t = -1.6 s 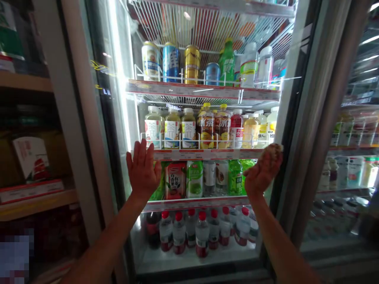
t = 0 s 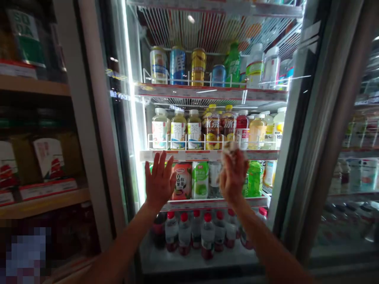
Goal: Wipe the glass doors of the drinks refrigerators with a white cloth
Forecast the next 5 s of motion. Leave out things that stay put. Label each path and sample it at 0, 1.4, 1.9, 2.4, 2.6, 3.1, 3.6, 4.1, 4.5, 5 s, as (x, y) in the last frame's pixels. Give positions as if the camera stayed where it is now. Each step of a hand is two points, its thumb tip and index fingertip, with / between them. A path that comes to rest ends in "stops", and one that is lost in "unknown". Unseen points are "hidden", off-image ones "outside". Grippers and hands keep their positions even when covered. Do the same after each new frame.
crumpled white cloth: (231, 151) hidden (307, 117) (307, 99) (226, 106) (214, 101) (184, 86) (151, 70) (98, 77) (108, 110)
left hand: (175, 172)/(174, 157) (175, 172)/(175, 158) (163, 141)/(154, 121) (164, 131)/(154, 111) (164, 131)/(154, 111) (160, 126)/(152, 107) (146, 113)/(138, 95) (122, 105)/(111, 84) (88, 102)/(70, 77) (76, 102)/(54, 73)

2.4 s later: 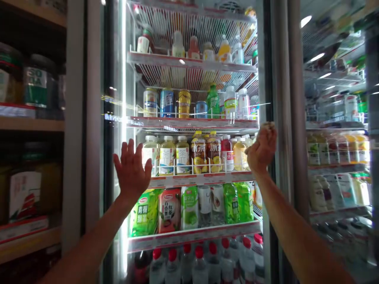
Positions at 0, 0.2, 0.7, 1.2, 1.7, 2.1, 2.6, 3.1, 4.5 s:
crumpled white cloth: (268, 130) (205, 137) (194, 132) (169, 122) (140, 111) (93, 118) (97, 145) (149, 110) (266, 116)
left hand: (150, 160)/(141, 143) (150, 160)/(141, 143) (146, 155)/(140, 139) (133, 144)/(127, 129) (111, 139)/(104, 123) (79, 139)/(67, 120) (67, 141)/(53, 119) (124, 138)/(116, 119) (182, 153)/(180, 137)
right hand: (252, 144)/(256, 128) (217, 151)/(210, 135) (208, 144)/(198, 129) (184, 135)/(171, 119) (156, 123)/(140, 107) (119, 128)/(97, 118) (124, 147)/(98, 143) (167, 126)/(150, 113) (258, 134)/(257, 119)

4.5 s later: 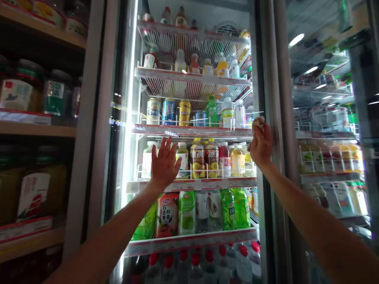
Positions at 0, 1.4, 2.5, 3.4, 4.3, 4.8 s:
crumpled white cloth: (258, 126) (235, 201) (160, 251) (118, 227) (170, 209) (198, 208)
left hand: (180, 158)/(179, 143) (198, 242)/(200, 224) (135, 261)/(138, 242) (91, 282)/(92, 257) (132, 261)/(131, 240) (167, 246)/(167, 227)
right hand: (252, 142)/(250, 128) (234, 225)/(229, 213) (170, 265)/(158, 259) (126, 252)/(110, 245) (173, 240)/(164, 230) (198, 239)/(190, 227)

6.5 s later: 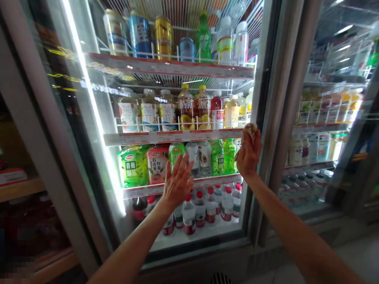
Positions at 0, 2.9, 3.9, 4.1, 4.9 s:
crumpled white cloth: (250, 132) (91, 146) (81, 132) (155, 150) (127, 130)
left hand: (191, 175)/(194, 162) (117, 156)/(118, 143) (114, 143)/(108, 126) (158, 160)/(166, 151) (138, 145)/(142, 133)
right hand: (241, 153)/(246, 139) (207, 149)/(213, 132) (207, 148)/(211, 134) stops

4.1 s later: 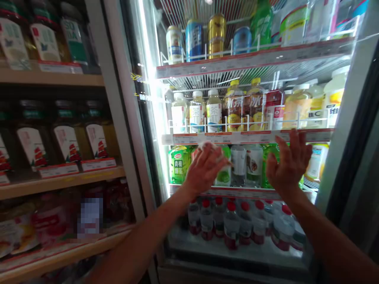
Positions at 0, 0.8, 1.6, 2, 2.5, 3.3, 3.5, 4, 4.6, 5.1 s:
crumpled white cloth: (206, 151) (184, 131) (168, 121) (177, 126) (196, 113) (226, 114) (251, 151) (257, 159) (242, 109) (275, 104)
left hand: (208, 162)/(219, 153) (191, 145)/(196, 134) (186, 140)/(193, 128) (193, 146)/(201, 136) (206, 132)/(215, 120) (234, 138)/(244, 127) (246, 158)/(258, 151) (249, 168)/(264, 162) (249, 137)/(261, 125) (281, 135)/(296, 121)
right hand: (267, 155)/(276, 136) (268, 156)/(275, 138) (269, 157)/(275, 140) (270, 157)/(274, 141) (271, 157)/(274, 141) (275, 158)/(278, 141) unknown

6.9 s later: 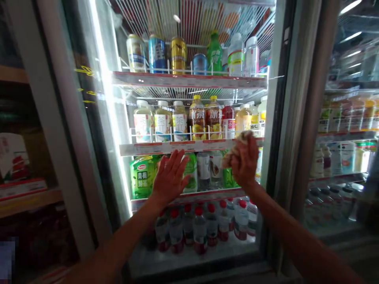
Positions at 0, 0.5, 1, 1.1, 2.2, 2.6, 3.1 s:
crumpled white cloth: (239, 147) (251, 143) (229, 160) (225, 163) (254, 199) (224, 183) (206, 190)
left hand: (190, 174)/(189, 156) (189, 175)/(188, 157) (188, 176)/(188, 158) (188, 176)/(188, 158) (190, 185)/(191, 169) (189, 191)/(191, 175) (178, 205)/(183, 190)
right hand: (239, 157)/(239, 144) (245, 154)/(247, 141) unknown

